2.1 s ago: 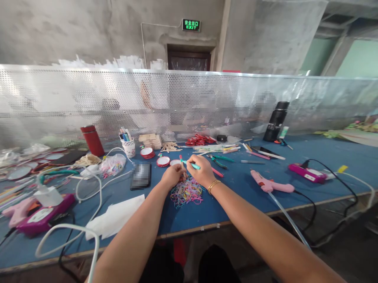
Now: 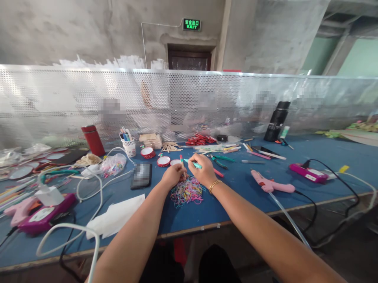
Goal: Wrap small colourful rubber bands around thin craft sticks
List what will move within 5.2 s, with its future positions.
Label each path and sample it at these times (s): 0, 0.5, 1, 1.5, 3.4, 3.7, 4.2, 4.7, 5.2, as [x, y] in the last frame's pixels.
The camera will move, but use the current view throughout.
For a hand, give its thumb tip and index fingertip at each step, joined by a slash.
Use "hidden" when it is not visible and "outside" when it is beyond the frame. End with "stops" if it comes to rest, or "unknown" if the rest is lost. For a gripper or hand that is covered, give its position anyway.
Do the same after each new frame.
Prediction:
right hand: [190, 162]/[190, 165] [190, 162]/[190, 166] [189, 162]/[189, 166] [189, 162]/[190, 166] [189, 163]/[190, 167] [190, 163]/[191, 166] [190, 161]/[191, 165] [192, 157]/[189, 157] [185, 164]/[186, 159]

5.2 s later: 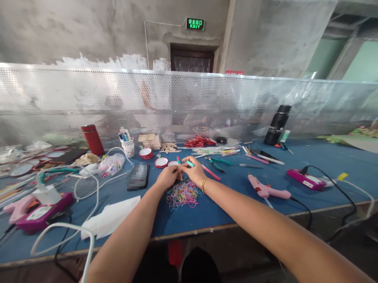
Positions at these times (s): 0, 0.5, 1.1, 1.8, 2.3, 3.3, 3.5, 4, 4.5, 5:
right hand: [182, 167]/[183, 162] [192, 154]/[186, 152] [187, 161]/[185, 162] [185, 166]/[186, 168] stops

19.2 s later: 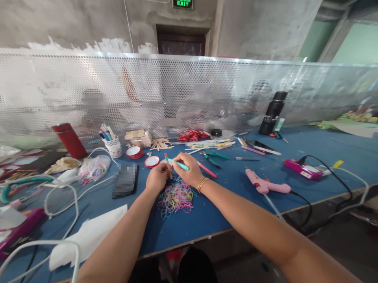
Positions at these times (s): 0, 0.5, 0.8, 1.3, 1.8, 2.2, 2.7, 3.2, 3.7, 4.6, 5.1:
teal marker pen: [179, 164] [179, 164] [178, 165] [179, 165] [183, 163] [183, 160] [183, 160] [181, 163] [181, 163] [184, 159] [185, 159]
thin craft stick with red tip: [168, 164] [168, 164] [167, 164] [168, 164] [168, 164] [171, 165] [171, 165] [168, 164] [168, 164] [159, 164] [168, 166]
left hand: [171, 171]/[171, 171] [171, 170]/[171, 170] [171, 170]/[171, 170] [172, 170]/[172, 170] [172, 170]/[171, 169] [175, 169]/[173, 174] [173, 171]/[171, 174] [172, 171]/[170, 171] [172, 171]/[169, 172] [163, 170]/[162, 169] [171, 172]/[170, 173]

